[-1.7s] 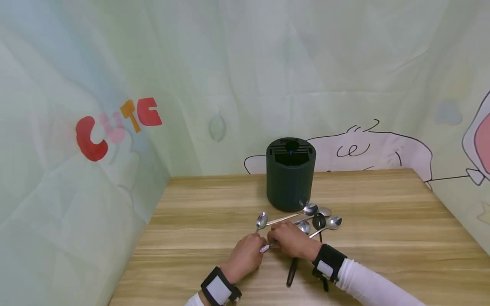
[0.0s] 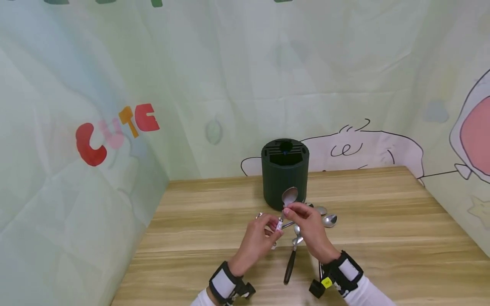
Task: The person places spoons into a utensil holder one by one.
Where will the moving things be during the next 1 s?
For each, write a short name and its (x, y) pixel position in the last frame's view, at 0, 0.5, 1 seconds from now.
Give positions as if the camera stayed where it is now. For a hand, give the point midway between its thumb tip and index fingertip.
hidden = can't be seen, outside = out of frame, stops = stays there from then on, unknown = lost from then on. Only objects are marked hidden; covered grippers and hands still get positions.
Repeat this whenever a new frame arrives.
spoon with white patterned handle: (282, 218) (290, 205) (295, 177)
left hand: (272, 226) (280, 205) (284, 175)
right hand: (276, 208) (281, 196) (285, 170)

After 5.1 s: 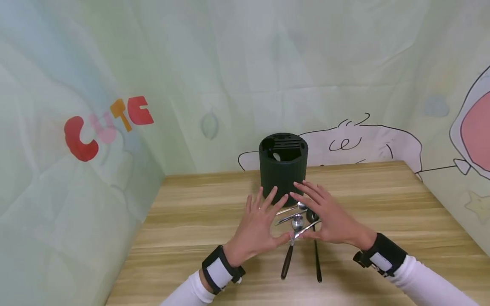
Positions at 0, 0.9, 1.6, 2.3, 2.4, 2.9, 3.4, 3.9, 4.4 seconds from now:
steel spoon with dark brown handle: (291, 247) (291, 247) (289, 246) (287, 242) (287, 238) (289, 226) (290, 226) (291, 214) (293, 189)
left hand: (280, 214) (286, 253) (274, 257) (274, 254) (273, 250) (276, 241) (277, 240) (280, 211) (283, 189)
right hand: (286, 215) (283, 244) (281, 243) (279, 237) (277, 229) (286, 209) (283, 214) (281, 202) (283, 181)

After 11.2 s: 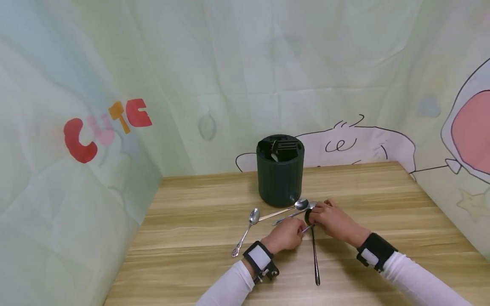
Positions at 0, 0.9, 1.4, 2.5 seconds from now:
plain silver spoon: (310, 226) (295, 199) (296, 204) (292, 171)
left hand: (293, 233) (284, 214) (286, 217) (282, 177)
right hand: (303, 221) (297, 191) (289, 193) (283, 166)

